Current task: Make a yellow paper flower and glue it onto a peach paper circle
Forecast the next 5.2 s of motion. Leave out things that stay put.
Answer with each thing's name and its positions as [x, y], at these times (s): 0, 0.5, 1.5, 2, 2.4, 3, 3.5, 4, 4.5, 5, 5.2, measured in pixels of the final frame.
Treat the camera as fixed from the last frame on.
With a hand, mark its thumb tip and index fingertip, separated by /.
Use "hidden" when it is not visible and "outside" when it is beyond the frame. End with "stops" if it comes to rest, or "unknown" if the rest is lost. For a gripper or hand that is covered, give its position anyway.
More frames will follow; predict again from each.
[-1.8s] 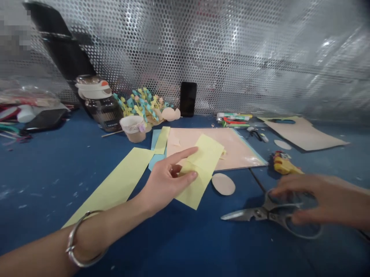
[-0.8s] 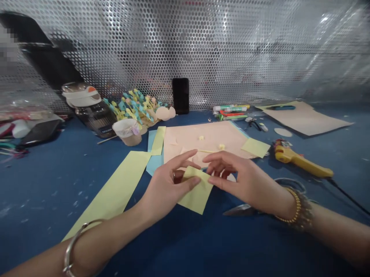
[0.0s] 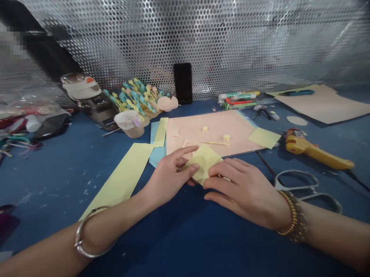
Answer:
yellow paper square: [204, 163] [202, 175] [202, 179] stops
left hand: [201, 166]/[199, 148] [198, 164]/[200, 155] [197, 198]/[200, 198] [195, 199]/[199, 198] [192, 194]/[198, 185] [198, 201]/[201, 200] [198, 204]/[200, 204] [198, 205]/[201, 206] [199, 205]/[201, 205] [198, 204]/[201, 203] [199, 205]/[202, 206]
right hand: [209, 194]/[207, 189] [210, 192]/[209, 194] [207, 198]/[206, 201] [208, 204]/[205, 201] [207, 205]/[202, 202] [208, 208]/[203, 204] [208, 206]/[203, 204] [207, 207]/[206, 207] [207, 207]/[208, 208] [210, 204]/[208, 205] [210, 205]/[209, 206]

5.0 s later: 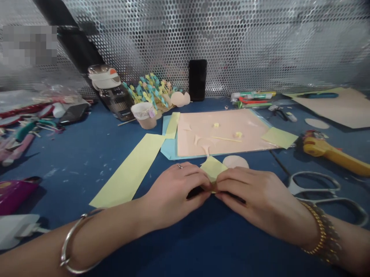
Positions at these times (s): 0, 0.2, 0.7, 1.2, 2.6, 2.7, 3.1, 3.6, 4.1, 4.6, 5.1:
left hand: [208, 193]/[210, 192] [209, 194]/[212, 195] [207, 193]/[212, 194] [210, 195]/[211, 195] [204, 195]/[212, 199] [204, 194]/[212, 197] [209, 194]/[212, 194] [209, 194]/[209, 194] [209, 193]/[208, 194] [207, 198]/[213, 199] [207, 197]/[213, 198]
right hand: [220, 194]/[217, 195] [220, 194]/[218, 197] [221, 194]/[218, 196] [221, 194]/[218, 196] [223, 196]/[218, 200] [223, 197]/[219, 200] [222, 196]/[219, 199] [218, 192]/[218, 196] [219, 193]/[218, 196] [221, 193]/[221, 195] [224, 197]/[222, 201]

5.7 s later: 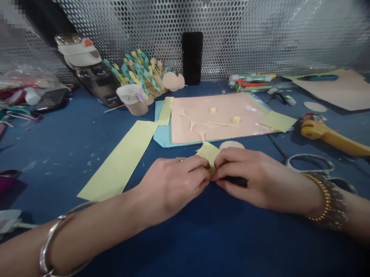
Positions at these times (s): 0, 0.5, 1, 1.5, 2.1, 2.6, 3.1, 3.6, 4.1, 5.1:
left hand: [208, 179]/[206, 179] [205, 178]/[203, 178] [206, 179]/[206, 181] [206, 180]/[207, 181] [203, 183]/[210, 185] [206, 182]/[213, 183] [205, 180]/[205, 180] [206, 178]/[205, 178] [207, 177]/[205, 178] [205, 183]/[211, 181]

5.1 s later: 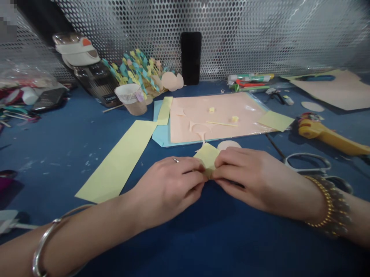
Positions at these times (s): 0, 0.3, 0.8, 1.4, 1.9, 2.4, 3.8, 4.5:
left hand: [204, 182]/[209, 180] [204, 181]/[206, 180] [204, 176]/[203, 176] [207, 182]/[206, 183] [206, 179]/[205, 178] [206, 177]/[202, 179] [205, 184]/[207, 183] [204, 177]/[204, 179]
right hand: [219, 180]/[216, 182] [218, 181]/[216, 182] [215, 178]/[215, 181] [215, 178]/[217, 181] [217, 179]/[218, 180] [218, 181]/[215, 183] [217, 182]/[222, 186] [218, 181]/[221, 184]

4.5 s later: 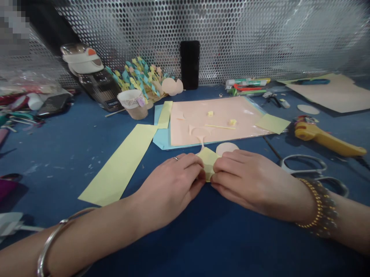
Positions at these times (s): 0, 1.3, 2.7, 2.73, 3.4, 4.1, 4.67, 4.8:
left hand: [203, 179]/[203, 181] [206, 180]/[202, 181] [204, 184]/[202, 183] [204, 183]/[202, 182] [203, 179]/[201, 180] [199, 189]/[205, 189] [196, 189]/[204, 185] [196, 190]/[204, 185]

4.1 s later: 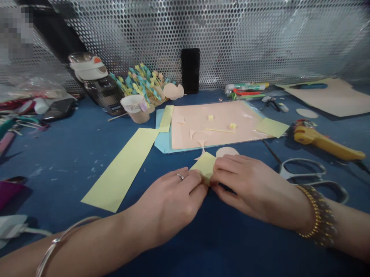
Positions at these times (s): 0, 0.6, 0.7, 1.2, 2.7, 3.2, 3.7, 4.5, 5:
left hand: [199, 192]/[205, 192] [197, 192]/[205, 188] [197, 193]/[205, 188] [197, 194]/[205, 186] [196, 189]/[205, 186] [192, 191]/[204, 186] [192, 192]/[204, 185] [194, 191]/[206, 180] [199, 190]/[207, 184]
right hand: [215, 185]/[219, 190] [219, 184]/[219, 190] [219, 186]/[220, 189] [220, 184]/[222, 190] [215, 182]/[216, 186] [219, 176]/[223, 181] [218, 181]/[216, 183] [219, 181]/[219, 184] [217, 183]/[214, 185]

